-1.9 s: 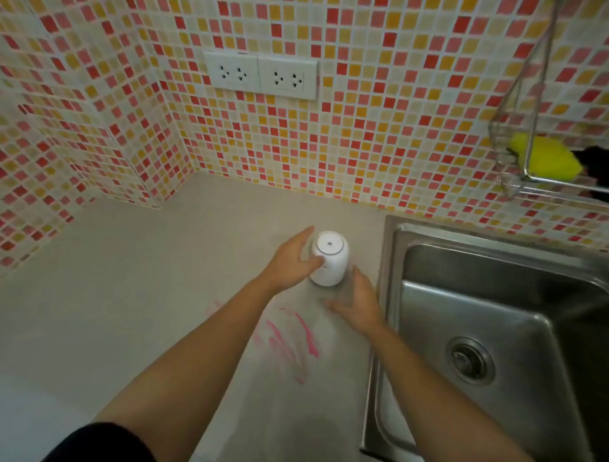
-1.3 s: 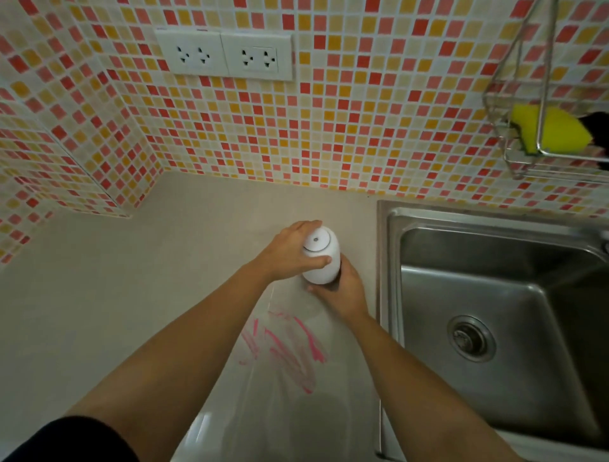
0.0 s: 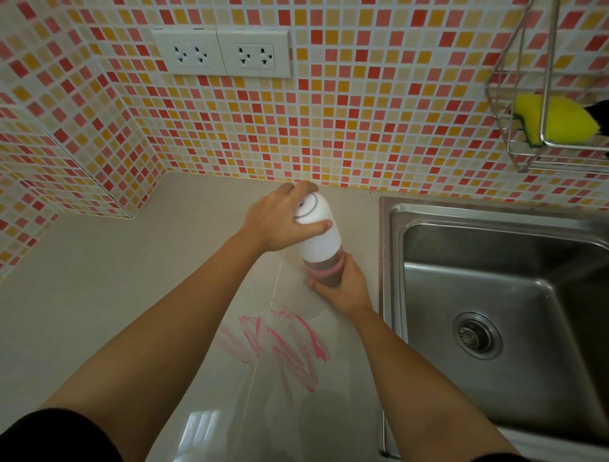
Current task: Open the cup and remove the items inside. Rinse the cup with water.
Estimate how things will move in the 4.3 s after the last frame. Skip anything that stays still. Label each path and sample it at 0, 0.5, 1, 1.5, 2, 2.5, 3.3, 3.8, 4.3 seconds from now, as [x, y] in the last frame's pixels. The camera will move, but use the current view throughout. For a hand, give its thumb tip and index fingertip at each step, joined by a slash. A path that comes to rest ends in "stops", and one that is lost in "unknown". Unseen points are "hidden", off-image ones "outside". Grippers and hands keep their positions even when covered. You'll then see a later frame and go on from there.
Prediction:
white plastic cup: [316, 229] [253, 252] [269, 248] [266, 253] stops
clear plastic cup: [326, 270] [328, 260] [330, 260] [329, 257] [330, 258] [467, 278] [542, 270] [599, 264] outside
small white and pink stick (toothbrush): hidden [245, 226] [268, 245] [267, 245] [267, 245] [267, 245] hidden hidden hidden
left hand: [322, 217]/[308, 187] [267, 266]/[256, 245] [282, 275]/[261, 241] [286, 305]/[272, 283] [353, 276]/[321, 250] [486, 309]/[455, 267] [525, 291]/[550, 253] outside/[600, 251] outside
right hand: [309, 281]/[333, 253] [311, 281]/[337, 251] [312, 286]/[340, 252] [376, 295]/[382, 268] [387, 294]/[392, 269] [599, 314]/outside outside outside outside

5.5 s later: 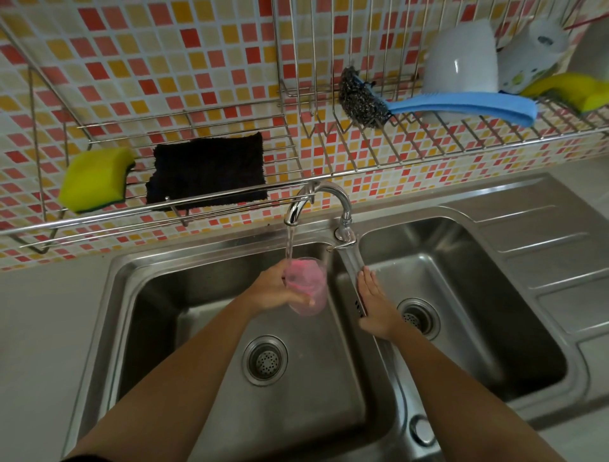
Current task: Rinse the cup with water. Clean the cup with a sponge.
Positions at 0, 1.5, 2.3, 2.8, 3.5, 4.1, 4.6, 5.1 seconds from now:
clear plastic cup: [305, 285] [293, 271] [258, 327] [207, 332] [93, 350] [88, 348] [153, 320] [171, 303]
yellow and green sponge: [96, 179] [96, 179] [96, 179] [96, 179] [93, 174] [63, 131] [200, 308] [206, 289]
left hand: [313, 306]/[308, 270] [302, 297]/[289, 255] [241, 335]/[247, 295] [200, 342]/[217, 298] [107, 384]/[96, 320] [101, 387]/[91, 313] [181, 360]/[159, 282] [200, 333]/[161, 270]
right hand: [364, 319]/[362, 270] [346, 235]/[345, 237] [349, 299]/[356, 273] [339, 318]/[334, 286] [39, 189]/[78, 150] [21, 155]/[29, 91] [195, 366]/[154, 298] [206, 312]/[189, 303]

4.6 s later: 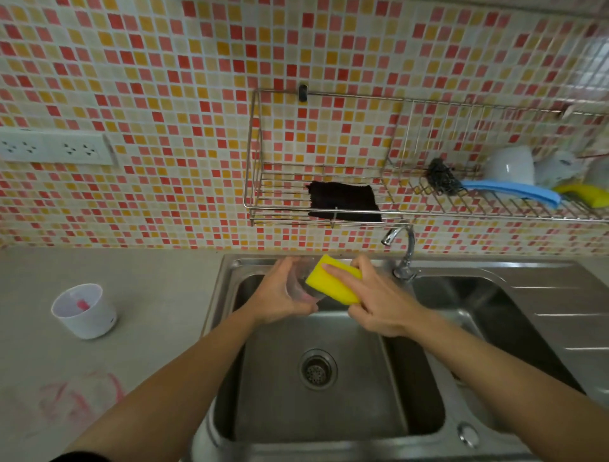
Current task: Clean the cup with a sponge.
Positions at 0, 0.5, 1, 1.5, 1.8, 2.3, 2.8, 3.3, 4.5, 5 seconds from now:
clear plastic cup: [304, 280] [310, 275] [312, 275] [322, 285] [328, 279] [333, 277] [330, 273] [325, 274] [329, 270] [334, 276]
left hand: [320, 308]/[308, 259] [325, 298]/[307, 253] [327, 297]/[304, 247] [329, 308]/[319, 259] [335, 302]/[323, 253] [336, 286]/[323, 251] [337, 283]/[318, 246] [329, 297]/[322, 252] [337, 297]/[322, 252] [339, 299]/[321, 259]
right hand: [344, 302]/[324, 260] [343, 280]/[325, 276] [348, 291]/[324, 268] [354, 288]/[330, 286] [347, 284]/[334, 283] [346, 299]/[332, 288] [346, 285]/[337, 286] [349, 295]/[329, 288] [355, 281]/[332, 280] [358, 294]/[344, 298]

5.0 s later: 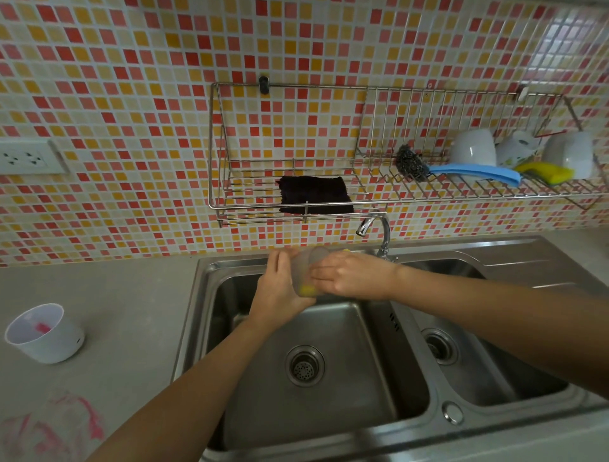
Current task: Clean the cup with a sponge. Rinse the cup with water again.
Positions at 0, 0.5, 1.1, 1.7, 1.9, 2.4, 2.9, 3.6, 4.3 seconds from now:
clear plastic cup: [309, 271] [312, 287] [311, 279] [309, 277] [298, 276] [257, 276] [227, 295] [316, 285] [345, 282]
yellow and green sponge: [310, 283] [328, 272] [329, 276] [346, 271] [348, 278] [309, 230] [253, 179] [256, 193] [256, 193]
left hand: [317, 294]/[295, 256] [321, 308]/[308, 253] [322, 309]/[310, 250] [317, 303]/[294, 265] [310, 301]/[280, 267] [284, 303]/[252, 266] [248, 330]/[220, 274] [337, 312]/[310, 264] [360, 302]/[334, 263]
right hand: [334, 288]/[321, 292] [337, 281]/[322, 287] [348, 286]/[323, 286] [347, 285]/[332, 266] [343, 283]/[330, 260] [315, 214]/[313, 195] [238, 179]/[256, 166] [405, 213]/[409, 204] [380, 295]/[369, 264]

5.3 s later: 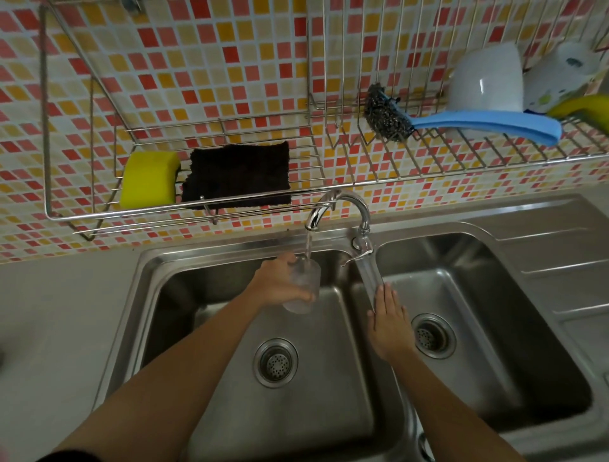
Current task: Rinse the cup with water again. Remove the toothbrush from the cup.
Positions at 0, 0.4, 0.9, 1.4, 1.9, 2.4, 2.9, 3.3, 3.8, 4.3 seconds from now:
clear plastic cup: [302, 285] [306, 286] [317, 283] [304, 294] [254, 323] [239, 313] [165, 360] outside outside outside
chrome faucet handle: [358, 256] [358, 256] [357, 247] [368, 249] stops
left hand: [316, 296]/[299, 261] [317, 299]/[305, 264] [323, 295]/[313, 257] [320, 309]/[303, 274] [255, 345]/[272, 306] [247, 346]/[266, 314] [170, 373]/[149, 340] outside outside outside
right hand: [372, 308]/[382, 285] [371, 273]/[371, 253] [349, 262]/[347, 253] [361, 292]/[377, 272] [366, 323]/[374, 294] [365, 322]/[374, 294] [255, 349]/[269, 328] [70, 371]/[95, 342] [20, 374]/[59, 337] outside

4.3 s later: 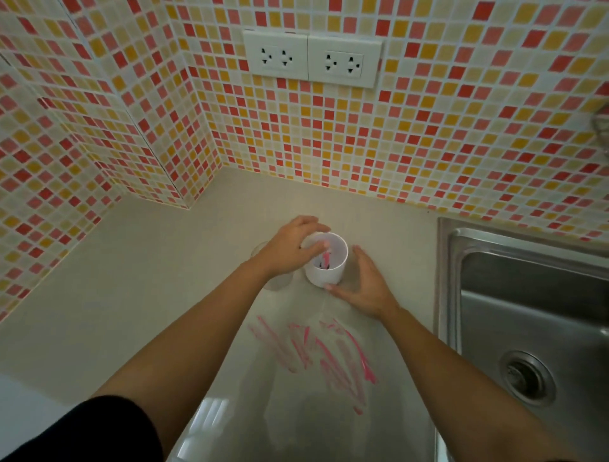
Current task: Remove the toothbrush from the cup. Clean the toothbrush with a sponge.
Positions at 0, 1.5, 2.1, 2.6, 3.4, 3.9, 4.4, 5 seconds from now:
small white and pink stick (toothbrush): [326, 257] [565, 263] outside outside outside outside outside outside
left hand: [325, 242]/[327, 231] [561, 232]/[553, 245] [607, 263]/[599, 265] outside outside outside outside outside
right hand: [326, 286]/[346, 248] outside outside outside outside outside outside outside

